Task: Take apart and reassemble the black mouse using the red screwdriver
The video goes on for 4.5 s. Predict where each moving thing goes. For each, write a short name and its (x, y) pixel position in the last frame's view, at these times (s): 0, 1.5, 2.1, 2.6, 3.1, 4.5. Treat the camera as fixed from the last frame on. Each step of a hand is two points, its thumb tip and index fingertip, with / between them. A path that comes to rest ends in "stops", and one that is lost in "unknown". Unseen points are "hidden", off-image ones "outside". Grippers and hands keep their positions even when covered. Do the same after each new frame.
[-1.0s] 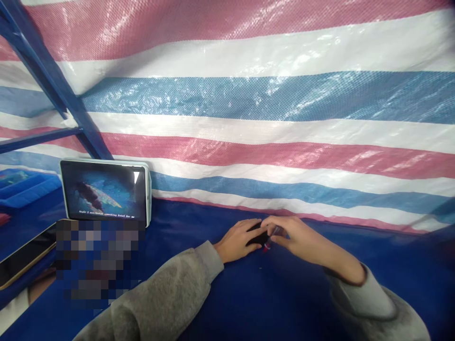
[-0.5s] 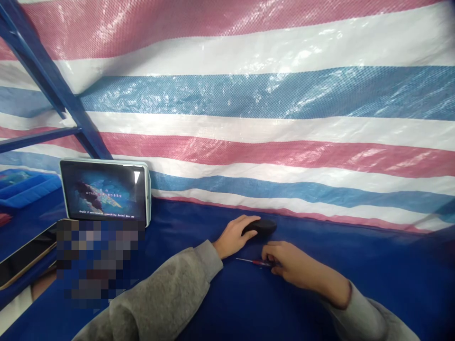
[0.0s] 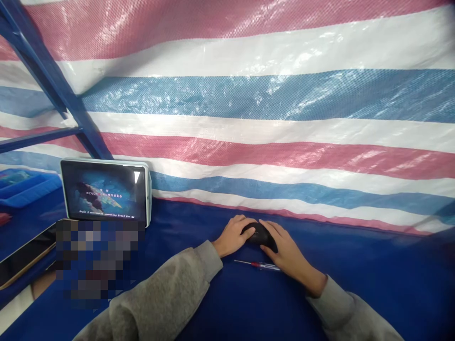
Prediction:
left hand: (255, 228)/(259, 223) (257, 252)/(261, 224) (259, 238)/(261, 221) (259, 237)/(263, 225) (260, 235)/(262, 225) (258, 255)/(262, 222)
right hand: (263, 243)/(260, 221) (262, 247)/(259, 225) (268, 233)/(262, 227) (279, 273)/(275, 260) (271, 242)/(264, 227) (263, 248)/(261, 230)

